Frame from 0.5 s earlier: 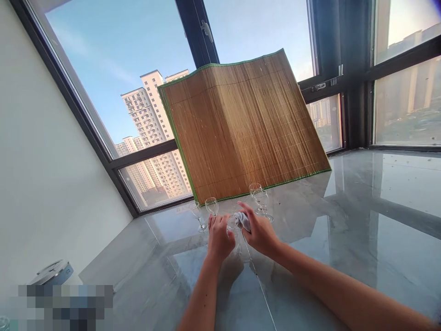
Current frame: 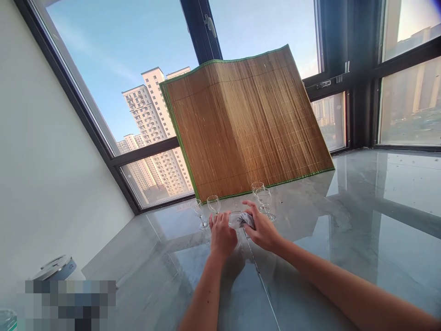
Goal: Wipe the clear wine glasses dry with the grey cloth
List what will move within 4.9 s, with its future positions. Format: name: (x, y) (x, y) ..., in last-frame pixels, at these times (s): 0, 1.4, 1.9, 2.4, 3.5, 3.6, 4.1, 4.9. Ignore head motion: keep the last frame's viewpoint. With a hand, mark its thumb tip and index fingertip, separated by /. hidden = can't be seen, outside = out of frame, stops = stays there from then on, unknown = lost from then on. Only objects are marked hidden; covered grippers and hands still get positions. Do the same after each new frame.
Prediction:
grey cloth: (245, 220) (243, 221) (242, 222) (243, 223) (244, 224) (244, 222) (243, 224) (241, 245)
left hand: (228, 231)/(232, 215) (229, 228)/(233, 213) (228, 227)/(232, 211) (229, 227)/(234, 221) (223, 216)/(218, 214) (224, 218)/(218, 215) (234, 227)/(229, 214) (220, 223)/(212, 212)
right hand: (247, 225)/(241, 205) (246, 216)/(239, 200) (248, 226)/(235, 203) (248, 221)/(237, 207) (244, 226)/(238, 208) (245, 224)/(240, 207) (247, 225)/(238, 216) (247, 241)/(238, 236)

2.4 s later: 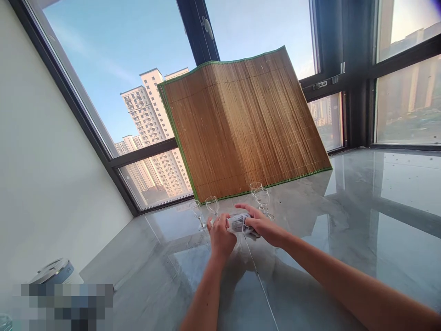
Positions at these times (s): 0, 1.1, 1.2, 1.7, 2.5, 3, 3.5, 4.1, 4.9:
grey cloth: (242, 224) (243, 225) (243, 222) (242, 225) (240, 246) (245, 232) (247, 225) (236, 225) (247, 212)
clear wine glass: (232, 222) (230, 222) (226, 221) (226, 218) (232, 216) (242, 205) (245, 200) stops
clear wine glass: (213, 206) (213, 206) (213, 206) (213, 206) (213, 208) (215, 208) (223, 214) (224, 216) (232, 218)
left hand: (228, 228)/(233, 222) (222, 217)/(217, 214) (223, 219)/(218, 216) (233, 228)/(228, 215) (220, 224)/(211, 213) (223, 223)/(216, 212) (236, 225)/(232, 219) (227, 225)/(220, 220) (226, 229)/(230, 216)
right hand: (247, 222)/(236, 207) (243, 227)/(237, 209) (244, 225)/(239, 208) (246, 226)/(237, 216) (246, 242)/(237, 237) (250, 231)/(242, 225) (252, 225)/(245, 219) (244, 228)/(233, 206) (251, 217)/(244, 202)

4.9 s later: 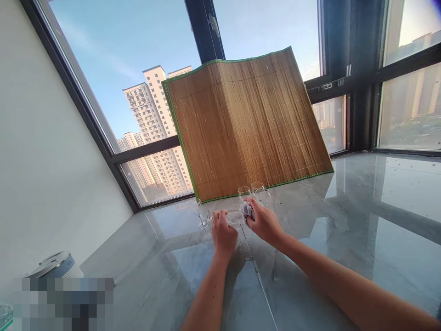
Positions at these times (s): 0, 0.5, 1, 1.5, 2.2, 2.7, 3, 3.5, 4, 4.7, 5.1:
grey cloth: (247, 211) (246, 220) (241, 229) (238, 229) (243, 215) (243, 220) (244, 213) (249, 211) (237, 239) (235, 241) (240, 237)
clear wine glass: (232, 217) (231, 217) (231, 221) (229, 224) (230, 216) (216, 214) (211, 213) (234, 214) (235, 217) (237, 214) (241, 210)
left hand: (226, 228)/(230, 215) (222, 223)/(228, 212) (223, 227)/(228, 218) (221, 229)/(228, 218) (227, 225)/(226, 217) (225, 220)/(223, 213) (224, 219)/(219, 214) (243, 232)/(239, 218) (206, 226)/(199, 220) (208, 218)/(202, 214) (209, 218)/(203, 214)
right hand: (251, 216)/(245, 201) (248, 223)/(241, 204) (246, 234)/(235, 208) (244, 245)/(231, 209) (247, 224)/(238, 202) (243, 231)/(238, 209) (245, 220)/(243, 201) (249, 221)/(248, 198) (245, 247)/(224, 228) (247, 249)/(231, 234) (250, 244)/(239, 234)

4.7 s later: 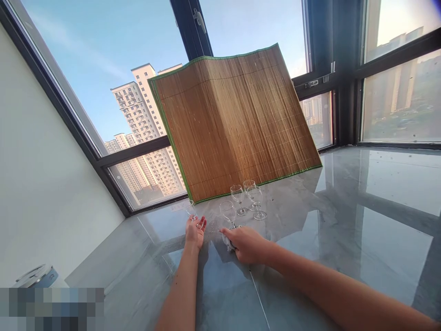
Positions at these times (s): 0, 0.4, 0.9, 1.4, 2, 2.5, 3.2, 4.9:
grey cloth: (228, 241) (232, 237) (241, 225) (242, 223) (238, 222) (231, 221) (235, 216) (229, 227)
clear wine glass: (227, 214) (232, 210) (242, 204) stops
clear wine glass: (192, 211) (193, 211) (197, 211) (203, 210) (215, 213) (220, 215) (219, 213) hidden
left hand: (201, 219)/(194, 216) (202, 219)/(196, 215) (207, 219)/(201, 216) (212, 219)/(207, 216) (218, 223)/(213, 218) (229, 225)/(229, 219) (217, 220)/(215, 211) unknown
right hand: (239, 249)/(223, 235) (243, 243)/(232, 233) (247, 231)/(239, 222) (248, 228)/(237, 216) (244, 228)/(233, 215) (236, 224)/(224, 210) (236, 224)/(229, 205) (229, 237)/(218, 215)

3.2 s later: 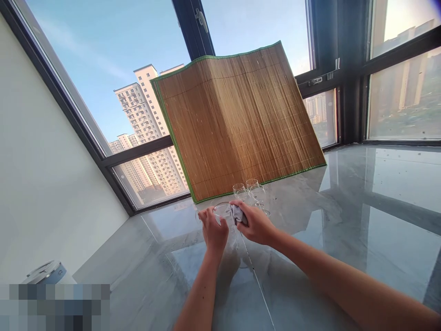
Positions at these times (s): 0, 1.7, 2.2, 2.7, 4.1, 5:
grey cloth: (238, 214) (233, 225) (289, 181) (287, 187) (281, 188) (281, 188)
clear wine glass: (239, 191) (239, 191) (239, 191) (239, 191) (247, 190) (220, 199)
clear wine glass: (243, 198) (243, 198) (243, 198) (243, 198) (250, 200) (219, 209)
clear wine glass: (222, 211) hidden (249, 215) (251, 214) (251, 208) (223, 215)
right hand: (239, 222)/(231, 203) (232, 234)/(221, 213) (286, 179)/(294, 172) (283, 187)/(289, 180) (278, 189)/(281, 183) (277, 190)/(280, 184)

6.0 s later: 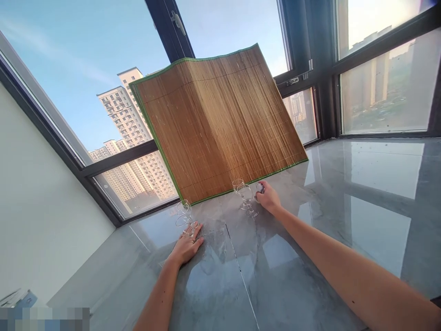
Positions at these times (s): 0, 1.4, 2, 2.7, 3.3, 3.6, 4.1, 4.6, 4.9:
grey cloth: (260, 188) (267, 195) stops
clear wine glass: (247, 199) (244, 201) (237, 206) (226, 209) (203, 216) stops
clear wine glass: (240, 189) (238, 191) (232, 196) (222, 199) (201, 205) (200, 207) stops
right hand: (258, 193)/(257, 183) (236, 203)/(240, 188) (231, 212)/(233, 194) (222, 216)/(224, 199) (200, 222)/(203, 205) (200, 223)/(201, 206) (203, 224)/(202, 209) (204, 224)/(203, 215) (204, 224)/(204, 212)

